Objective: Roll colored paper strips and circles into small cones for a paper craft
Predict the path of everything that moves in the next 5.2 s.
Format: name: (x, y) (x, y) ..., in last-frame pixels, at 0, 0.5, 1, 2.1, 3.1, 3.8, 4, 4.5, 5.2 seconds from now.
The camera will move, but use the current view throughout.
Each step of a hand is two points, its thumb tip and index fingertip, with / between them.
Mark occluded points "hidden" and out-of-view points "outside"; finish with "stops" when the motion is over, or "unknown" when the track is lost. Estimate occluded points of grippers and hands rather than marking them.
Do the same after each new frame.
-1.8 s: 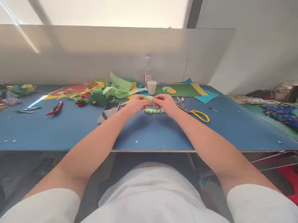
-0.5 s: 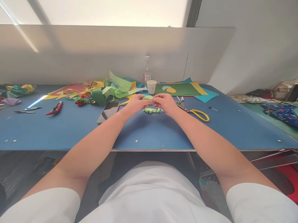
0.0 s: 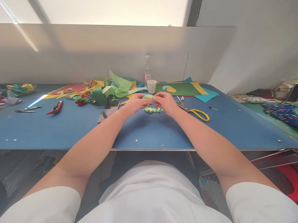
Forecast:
right hand: (151, 99)/(155, 100) (151, 99)/(154, 99) (152, 98)/(154, 99) (150, 97)/(153, 99) (150, 97)/(153, 99) (149, 97)/(153, 98) (150, 97)/(151, 95) (150, 97)/(152, 99) (149, 97)/(152, 100)

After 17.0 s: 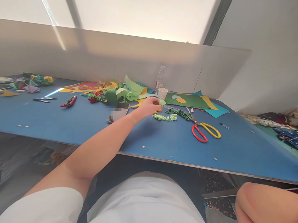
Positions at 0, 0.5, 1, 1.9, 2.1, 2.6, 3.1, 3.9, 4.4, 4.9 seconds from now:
left hand: (163, 108)/(158, 109) (164, 108)/(156, 108) (163, 111)/(155, 111) (164, 108)/(162, 109) (166, 108)/(162, 108) (163, 107)/(160, 107) (163, 107)/(160, 105) (164, 106)/(162, 102) (164, 104)/(156, 105) (161, 104)/(159, 103)

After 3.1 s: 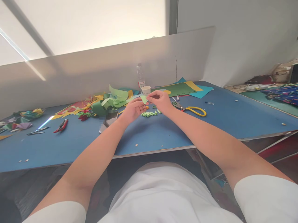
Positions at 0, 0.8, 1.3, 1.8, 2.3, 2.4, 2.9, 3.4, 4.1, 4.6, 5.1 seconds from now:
left hand: (145, 104)/(142, 103) (146, 103)/(144, 100) (145, 102)/(139, 105) (144, 102)/(142, 101) (148, 103)/(146, 106) (148, 103)/(146, 106) (143, 103)/(140, 105) (146, 101)/(143, 105) (148, 102)/(145, 104) (149, 103)/(148, 106) (149, 104)/(146, 107)
right hand: (144, 98)/(148, 98) (143, 101)/(147, 101) (142, 108)/(144, 104) (146, 102)/(149, 102) (147, 102)/(150, 104) (148, 102)/(151, 105) (151, 98)/(150, 103) (140, 104)/(149, 109) (146, 101)/(147, 102) (146, 104)/(147, 106) (145, 108)/(149, 107)

